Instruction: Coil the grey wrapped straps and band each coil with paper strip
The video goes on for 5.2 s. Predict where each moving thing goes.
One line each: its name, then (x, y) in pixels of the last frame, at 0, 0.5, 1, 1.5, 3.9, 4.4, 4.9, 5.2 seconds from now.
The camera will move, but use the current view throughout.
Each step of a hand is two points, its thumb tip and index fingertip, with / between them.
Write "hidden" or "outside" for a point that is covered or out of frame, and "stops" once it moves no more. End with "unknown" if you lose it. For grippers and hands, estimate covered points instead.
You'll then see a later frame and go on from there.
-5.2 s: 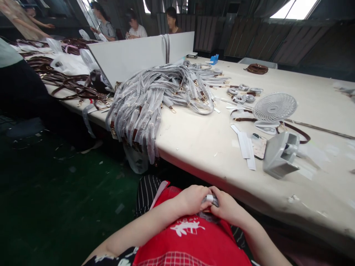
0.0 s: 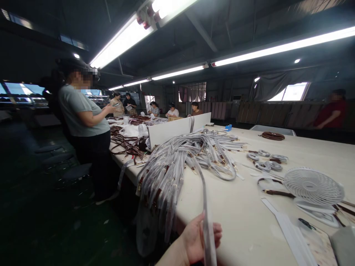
grey wrapped strap with gold clasps: (207, 218) (228, 234) outside outside hidden hidden (224, 256) (207, 229)

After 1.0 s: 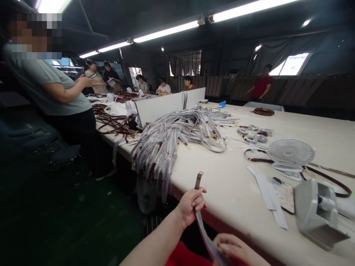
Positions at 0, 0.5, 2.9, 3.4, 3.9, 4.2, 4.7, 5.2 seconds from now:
grey wrapped strap with gold clasps: (205, 235) (216, 219) hidden hidden (211, 208) (197, 191) (189, 169) (178, 159)
left hand: (203, 191)/(204, 193) (183, 181)/(200, 188) (162, 159)/(188, 166) unknown

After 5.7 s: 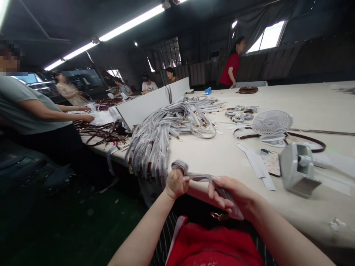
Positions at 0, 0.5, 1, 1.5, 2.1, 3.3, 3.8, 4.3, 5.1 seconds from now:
grey wrapped strap with gold clasps: (190, 174) (204, 199) (187, 188) (195, 192) (197, 192) (211, 186) (190, 173) (194, 177) (192, 175)
left hand: (192, 177)/(187, 171) (201, 190)/(199, 211) (194, 191)/(190, 192) (202, 193)/(203, 200) (195, 184)/(197, 195) (206, 195)/(204, 196) (181, 161)/(184, 172) (186, 166)/(189, 168) (182, 159)/(189, 169)
right hand: (213, 180)/(210, 199) (213, 195)/(213, 208) (210, 182)/(209, 185) (211, 196)/(199, 173) (198, 213)/(195, 181) (218, 186)/(220, 191) (196, 201)/(192, 191) (220, 199)/(215, 217) (197, 196)/(192, 193)

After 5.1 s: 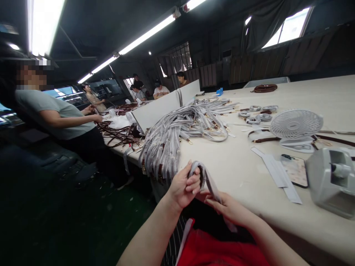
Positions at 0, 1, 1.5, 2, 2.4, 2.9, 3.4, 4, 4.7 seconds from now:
grey wrapped strap with gold clasps: (201, 178) (199, 185) (184, 159) (212, 186) (204, 191) (209, 186) (211, 191) (220, 211) (218, 194)
left hand: (191, 162)/(197, 172) (190, 166)/(194, 186) (172, 144)/(183, 146) (215, 195)/(209, 197) (198, 174)/(205, 194) (197, 171)/(211, 184) (201, 172)/(215, 191) (225, 212)/(226, 200) (213, 186)/(214, 186)
right hand: (206, 200)/(201, 197) (217, 208)/(210, 201) (213, 199)/(208, 210) (236, 178)/(234, 191) (216, 194)/(211, 202) (214, 187)/(210, 192) (216, 193)/(211, 194) (223, 208)/(220, 207) (222, 193)/(219, 198)

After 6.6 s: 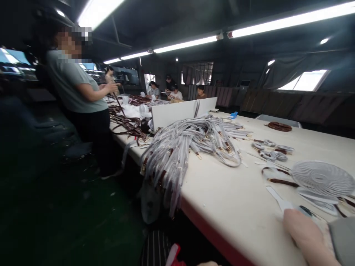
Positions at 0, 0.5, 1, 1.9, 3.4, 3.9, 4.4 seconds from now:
white paper strip: hidden hidden hidden (293, 240) outside outside outside

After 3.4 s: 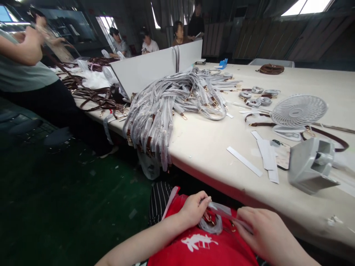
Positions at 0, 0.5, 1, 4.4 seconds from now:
grey wrapped strap with gold clasps: (211, 219) hidden hidden (232, 190)
white paper strip: (223, 210) (220, 204) (218, 199) (229, 193)

